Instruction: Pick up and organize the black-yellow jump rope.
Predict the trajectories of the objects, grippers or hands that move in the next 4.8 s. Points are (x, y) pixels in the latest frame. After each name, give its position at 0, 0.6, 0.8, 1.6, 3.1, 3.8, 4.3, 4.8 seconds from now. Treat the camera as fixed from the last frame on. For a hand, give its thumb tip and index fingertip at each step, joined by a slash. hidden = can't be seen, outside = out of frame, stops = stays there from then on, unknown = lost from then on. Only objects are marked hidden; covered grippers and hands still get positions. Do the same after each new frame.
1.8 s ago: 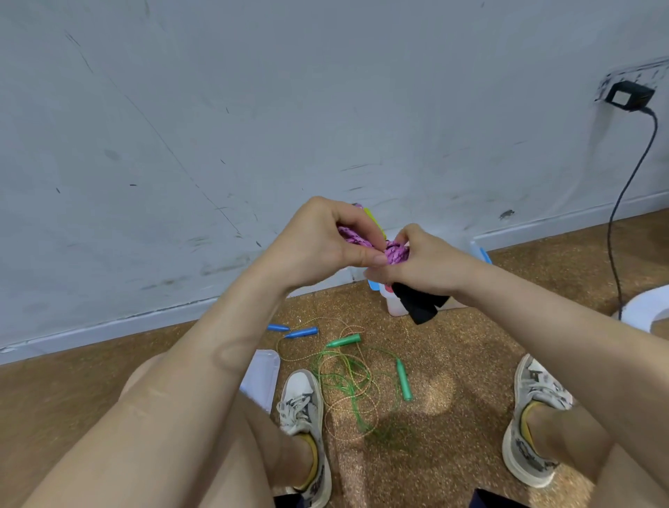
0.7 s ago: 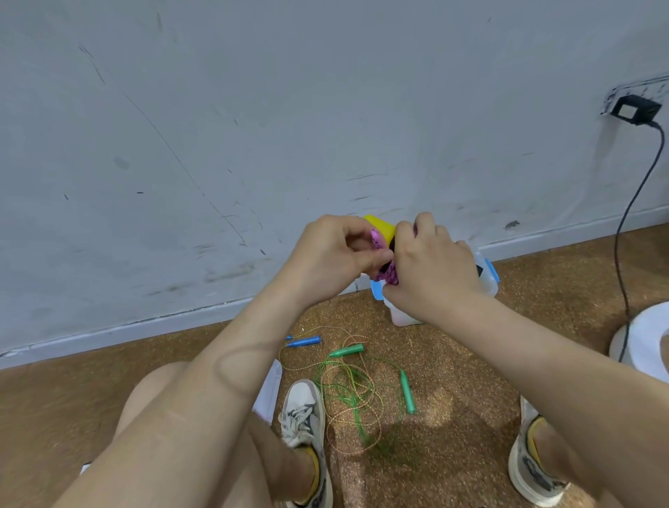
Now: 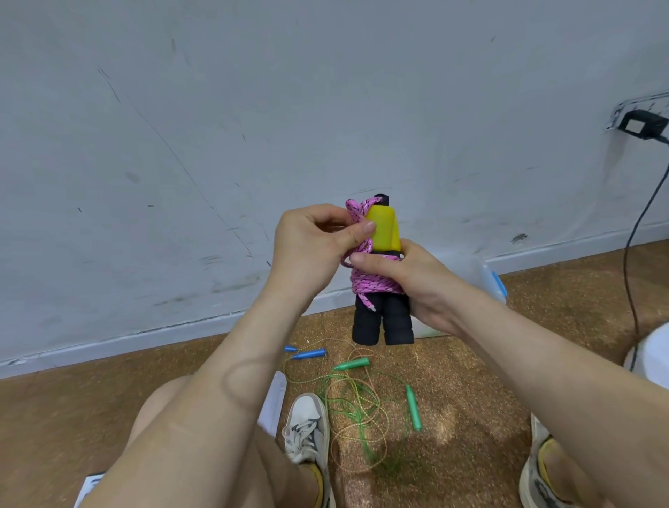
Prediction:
black-yellow jump rope with pink cord: (377, 274) (395, 255) (397, 255) (377, 254) (388, 284) (395, 270) (396, 271) (405, 278)
left hand: (370, 225)/(361, 228) (373, 241)/(366, 242) (365, 251)/(354, 236) (376, 242)/(383, 226) (354, 271)/(378, 266) (364, 237)/(365, 216) (359, 234)/(369, 227) (365, 248)/(377, 238)
right hand: (347, 263)/(352, 257) (361, 254)/(403, 236) (363, 256)/(406, 236) (377, 273)/(399, 233) (366, 325)/(354, 263) (381, 250)/(384, 227) (381, 244)/(381, 232) (392, 245)/(372, 224)

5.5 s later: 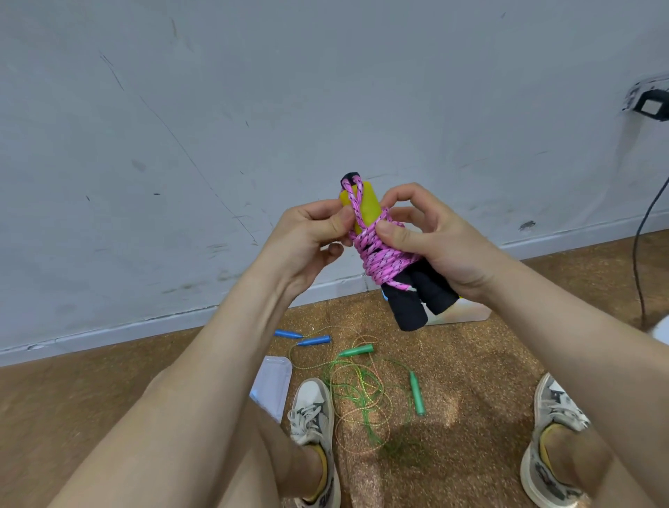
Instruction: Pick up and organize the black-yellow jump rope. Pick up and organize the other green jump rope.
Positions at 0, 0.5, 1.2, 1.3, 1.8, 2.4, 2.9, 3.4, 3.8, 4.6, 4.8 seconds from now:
black-yellow jump rope with pink cord: (388, 253) (381, 244) (393, 261) (391, 263) (422, 257) (463, 238) (446, 253) (430, 271) (427, 272) stops
left hand: (358, 216)/(365, 220) (361, 217)/(359, 218) (366, 228)/(370, 226) (367, 228)/(363, 233) (393, 223)/(392, 235) (432, 216)/(430, 224) (430, 243)/(427, 255) (412, 275)/(408, 272) (407, 288)/(411, 287) (342, 376)/(338, 364) (372, 384)/(361, 383)
right hand: (376, 229)/(378, 212) (353, 251)/(369, 229) (369, 256)/(361, 228) (370, 251)/(369, 222) (406, 236)/(400, 224) (445, 254)/(446, 238) (449, 270)/(441, 237) (433, 291)/(434, 259) (431, 294)/(432, 269) (403, 385)/(399, 362) (406, 373)/(392, 356)

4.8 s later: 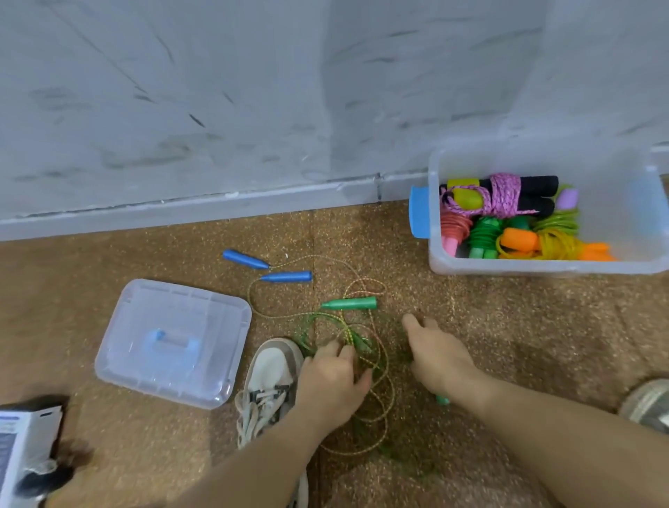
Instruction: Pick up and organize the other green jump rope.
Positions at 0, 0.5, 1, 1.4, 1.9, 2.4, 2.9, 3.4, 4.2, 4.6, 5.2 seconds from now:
green jump rope: (362, 346) (392, 355) (415, 211) (392, 416) (633, 317) (415, 406) (315, 389) (349, 327) (424, 312) hidden outside
blue-handled jump rope with yellow cord: (308, 302) (323, 324) (494, 344) outside (161, 376) outside stops
left hand: (369, 371)/(352, 361) (400, 402)/(399, 386) unknown
right hand: (424, 357)/(406, 324) (457, 321)/(446, 313) unknown

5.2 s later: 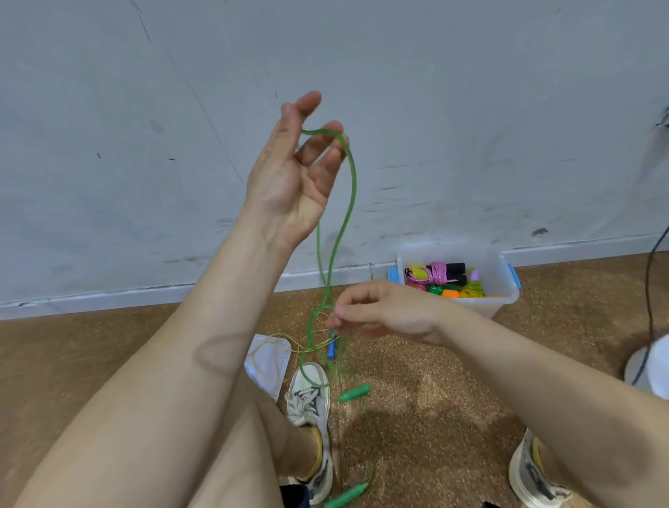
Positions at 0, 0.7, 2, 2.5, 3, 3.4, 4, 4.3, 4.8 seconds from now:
green jump rope: (332, 272) (387, 242) (364, 256) (403, 301) (387, 286) (395, 274) (388, 283) (387, 272) (391, 252)
left hand: (288, 105)/(317, 101) (382, 160)/(366, 206) (212, 214)/(226, 210) (428, 279)/(426, 307) (292, 165)/(309, 175) (392, 242)/(382, 260) (399, 251)/(394, 261) (396, 236)/(392, 247) (386, 216)/(354, 236)
right hand: (334, 309)/(335, 321) (349, 265)/(344, 249) (422, 259)/(427, 276) (456, 176)/(434, 186) (365, 257)/(363, 282) (363, 278)/(380, 253) (391, 291)/(370, 246) (384, 270)/(370, 240) (370, 265)/(380, 278)

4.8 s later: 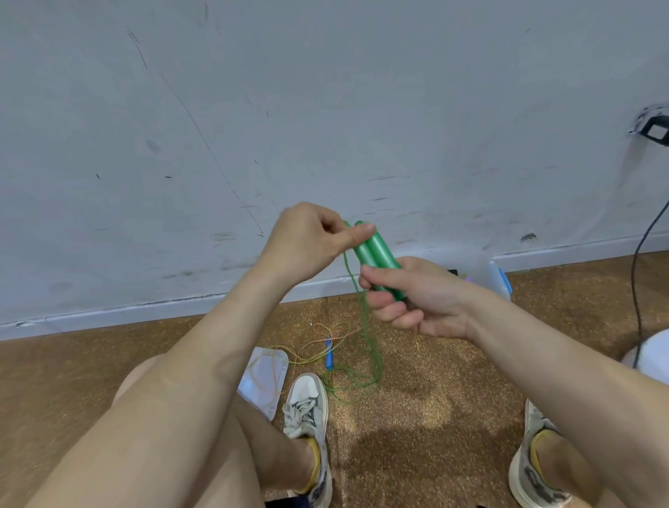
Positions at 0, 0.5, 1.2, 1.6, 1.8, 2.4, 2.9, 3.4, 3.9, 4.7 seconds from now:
green jump rope: (376, 259) (376, 258) (390, 245) (390, 254) (401, 266) (383, 273) (395, 235) (392, 227) (402, 267) (379, 289)
left hand: (371, 225)/(342, 245) (362, 192)/(340, 230) (369, 265)/(380, 266) (362, 268)/(373, 274) (397, 264)/(386, 265) (406, 246)/(375, 278) (367, 203)/(379, 242) (367, 217)/(377, 247) (399, 253)/(390, 253) (371, 293)/(373, 287)
right hand: (357, 272)/(367, 284) (359, 266)/(369, 284) (390, 272)/(402, 252) (375, 273)/(393, 268) (380, 274)/(401, 280) (373, 302)/(398, 306) (381, 246)/(385, 262) (382, 244)/(387, 265) (417, 279)/(420, 275) (359, 308)/(357, 257)

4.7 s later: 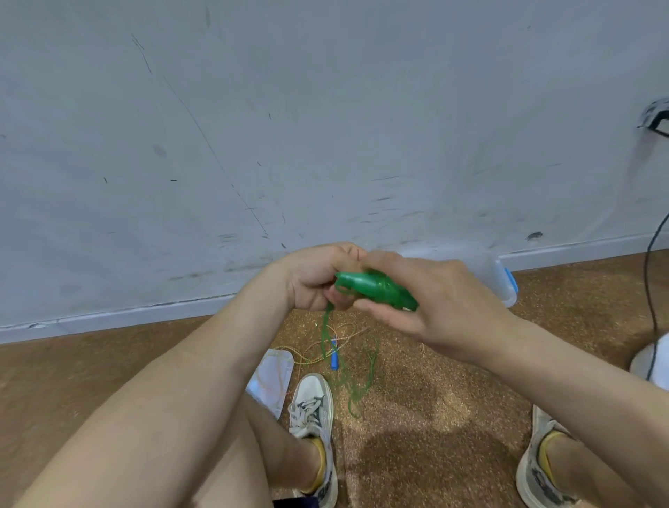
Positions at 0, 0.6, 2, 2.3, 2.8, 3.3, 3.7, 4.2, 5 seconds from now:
green jump rope: (378, 289) (410, 247) (412, 225) (420, 215) (411, 204) (421, 198) (405, 216) (401, 262) (400, 271)
left hand: (371, 293)/(373, 287) (400, 253)/(362, 275) (396, 225)/(409, 224) (420, 235)/(419, 234) (381, 228)/(379, 235) (396, 223)/(399, 245) (385, 243)/(389, 235) (401, 248)/(399, 237) (403, 243)/(391, 273)
right hand: (357, 308)/(356, 257) (390, 247)/(419, 260) (430, 193)/(402, 225) (442, 200)/(422, 217) (409, 209)/(402, 214) (421, 195)/(408, 212) (407, 230)/(408, 209) (408, 255)/(396, 245) (414, 265)/(400, 253)

